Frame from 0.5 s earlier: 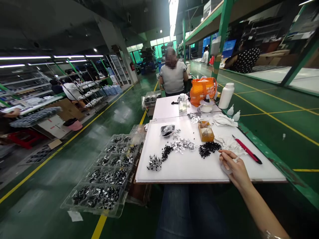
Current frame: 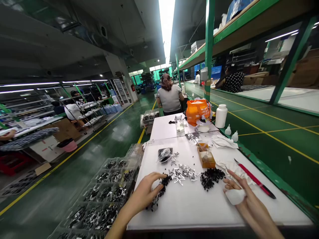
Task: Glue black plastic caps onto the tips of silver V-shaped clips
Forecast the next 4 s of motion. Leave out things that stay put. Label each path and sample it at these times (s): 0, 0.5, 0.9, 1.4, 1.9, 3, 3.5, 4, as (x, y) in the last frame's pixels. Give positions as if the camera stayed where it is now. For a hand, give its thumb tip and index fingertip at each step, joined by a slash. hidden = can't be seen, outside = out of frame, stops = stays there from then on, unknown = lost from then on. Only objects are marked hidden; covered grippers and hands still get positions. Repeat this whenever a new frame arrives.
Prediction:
white glue squeeze bottle with long nozzle: (235, 195) (246, 193) (254, 192) (249, 189) (256, 199) (257, 174) (259, 172) (260, 169)
silver V-shaped clip: hidden hidden hidden (180, 154) (183, 180) (182, 200) (174, 196) (178, 193)
left hand: (161, 187)/(165, 181) (181, 157)/(181, 152) (182, 160)/(181, 159) (179, 155)/(180, 158) (183, 176)/(178, 179) (180, 188)/(178, 190) (172, 190)/(171, 193) (177, 189)/(173, 189)

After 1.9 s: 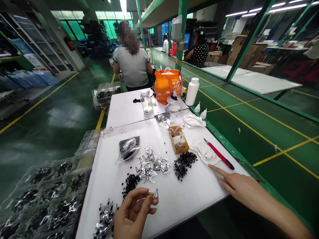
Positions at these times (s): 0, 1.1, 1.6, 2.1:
white glue squeeze bottle with long nozzle: (220, 176) (227, 158) (229, 155) (230, 152)
silver V-shaped clip: (155, 195) (153, 223) (142, 218) (148, 214)
left hand: (154, 193)/(147, 193) (149, 210)/(147, 203) (138, 217)/(138, 211) (145, 214)/(141, 206)
right hand: (223, 180)/(211, 165) (215, 154)/(220, 150) unknown

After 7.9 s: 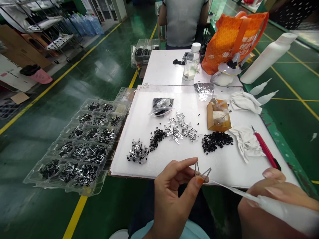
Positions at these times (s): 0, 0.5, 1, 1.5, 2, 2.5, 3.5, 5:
white glue squeeze bottle with long nozzle: hidden (282, 210) (267, 177) (258, 157) (166, 137) (168, 136) (224, 178) (232, 188)
silver V-shaped clip: (201, 173) (202, 172) (199, 170) (194, 168) (177, 175) (175, 176) (187, 170) (201, 177)
small black plastic cap: hidden hidden hidden hidden hidden hidden (205, 174) (215, 178)
left hand: (204, 173)/(198, 160) (202, 173)/(199, 160) (201, 169)/(196, 158) (191, 167)/(191, 157) (175, 173)/(178, 168) (173, 173)/(175, 170) (182, 169)/(184, 167) (197, 179)/(199, 178)

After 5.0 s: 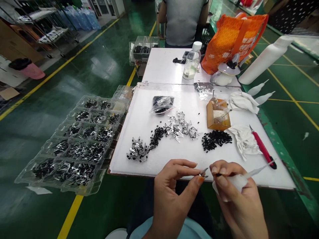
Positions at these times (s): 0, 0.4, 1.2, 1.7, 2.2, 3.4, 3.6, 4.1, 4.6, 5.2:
white glue squeeze bottle with long nozzle: (235, 183) (231, 184) (232, 182) (232, 182) (231, 182) (231, 181) (230, 181) (252, 131) (274, 125) (273, 174)
silver V-shaped clip: (204, 173) (207, 174) (209, 174) (209, 173) (208, 173) (209, 173) (207, 173) (199, 172) (194, 171) (194, 169)
small black plastic cap: (217, 175) (208, 178) (209, 178) (209, 178) (209, 177) (206, 176) (203, 175) hidden hidden hidden
long thin metal needle: (224, 114) (224, 114) (224, 114) (224, 114) (224, 114) (224, 114) (224, 114) (224, 114) (242, 115) (225, 161)
left hand: (200, 176)/(202, 175) (204, 177)/(208, 176) (206, 177)/(211, 176) (206, 177)/(210, 177) (204, 175)/(209, 176) (204, 176)/(209, 176) (210, 178)/(207, 175) (201, 169)/(196, 170) (193, 164)/(189, 166) (189, 166)/(189, 167)
right hand: (215, 174)/(221, 177) (207, 175)/(210, 180) (206, 176)/(210, 180) (207, 175)/(209, 178) (207, 176)/(209, 178) (207, 174)/(212, 175) (206, 172)/(212, 173) (235, 122)/(234, 116) (252, 112)/(247, 112) (261, 154)/(254, 156)

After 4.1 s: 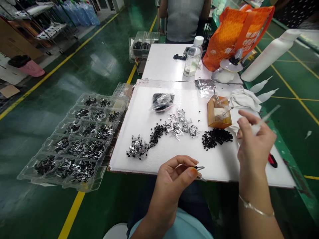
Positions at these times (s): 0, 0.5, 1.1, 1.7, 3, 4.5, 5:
white glue squeeze bottle with long nozzle: (254, 129) (277, 123) (275, 174) (249, 129) (220, 154) (232, 177) (231, 179)
silver V-shaped clip: (198, 171) (193, 170) (193, 167) (190, 167) (200, 173) (201, 167) (204, 169)
small black plastic cap: hidden hidden hidden hidden (192, 166) (194, 164) (198, 170)
small black plastic cap: hidden hidden hidden hidden hidden (222, 168) (216, 172)
long thin metal needle: (225, 113) (244, 113) (225, 159) (225, 113) stops
left hand: (200, 167)/(196, 169) (193, 162)/(189, 164) (189, 164)/(189, 165) (188, 162)/(186, 165) (200, 168)/(199, 158) (198, 168)/(198, 154) (200, 174)/(206, 159)
right hand: (237, 120)/(236, 114) (254, 110)/(249, 110) (263, 153)/(255, 155) (229, 122)/(232, 114) (208, 149)/(208, 151) (221, 168)/(223, 168) (216, 172)/(219, 176)

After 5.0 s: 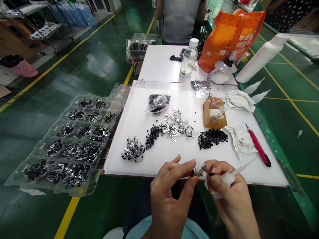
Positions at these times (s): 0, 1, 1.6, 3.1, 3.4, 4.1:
white glue squeeze bottle with long nozzle: (225, 181) (226, 181) (228, 181) (229, 180) (251, 178) (302, 175)
silver V-shaped clip: (198, 171) (205, 178) (199, 172) (198, 169) (189, 164) (195, 165)
small black plastic cap: (192, 173) hidden (193, 174) (192, 170) (182, 163) (189, 163)
small black plastic cap: (211, 174) (207, 177) (205, 173) (204, 170) (195, 165) (201, 165)
crumpled white cloth: (241, 139) (241, 139) (241, 139) (241, 139) (244, 144) (251, 153)
left hand: (194, 176)/(199, 161) (195, 181)/(208, 170) (196, 177)/(200, 164) (195, 175)/(199, 160) (187, 164)/(184, 153) (192, 165)/(191, 152)
right hand: (210, 174)/(213, 177) (205, 176)/(209, 178) (209, 170)/(214, 155) (208, 171)/(203, 161) unknown

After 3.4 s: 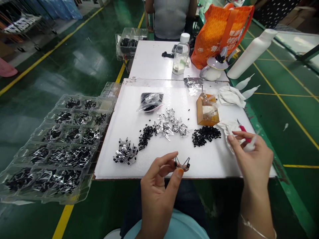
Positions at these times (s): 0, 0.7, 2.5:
white glue squeeze bottle with long nozzle: (242, 176) (290, 169) (291, 149)
silver V-shaped clip: (182, 165) (188, 166) (191, 171)
small black plastic cap: (175, 164) (182, 164) (184, 169)
small black plastic cap: (188, 165) (194, 166) (197, 173)
crumpled white cloth: (236, 141) (243, 150) (247, 136)
left hand: (180, 165)/(177, 154) (185, 166)/(183, 153) (189, 170)/(188, 159)

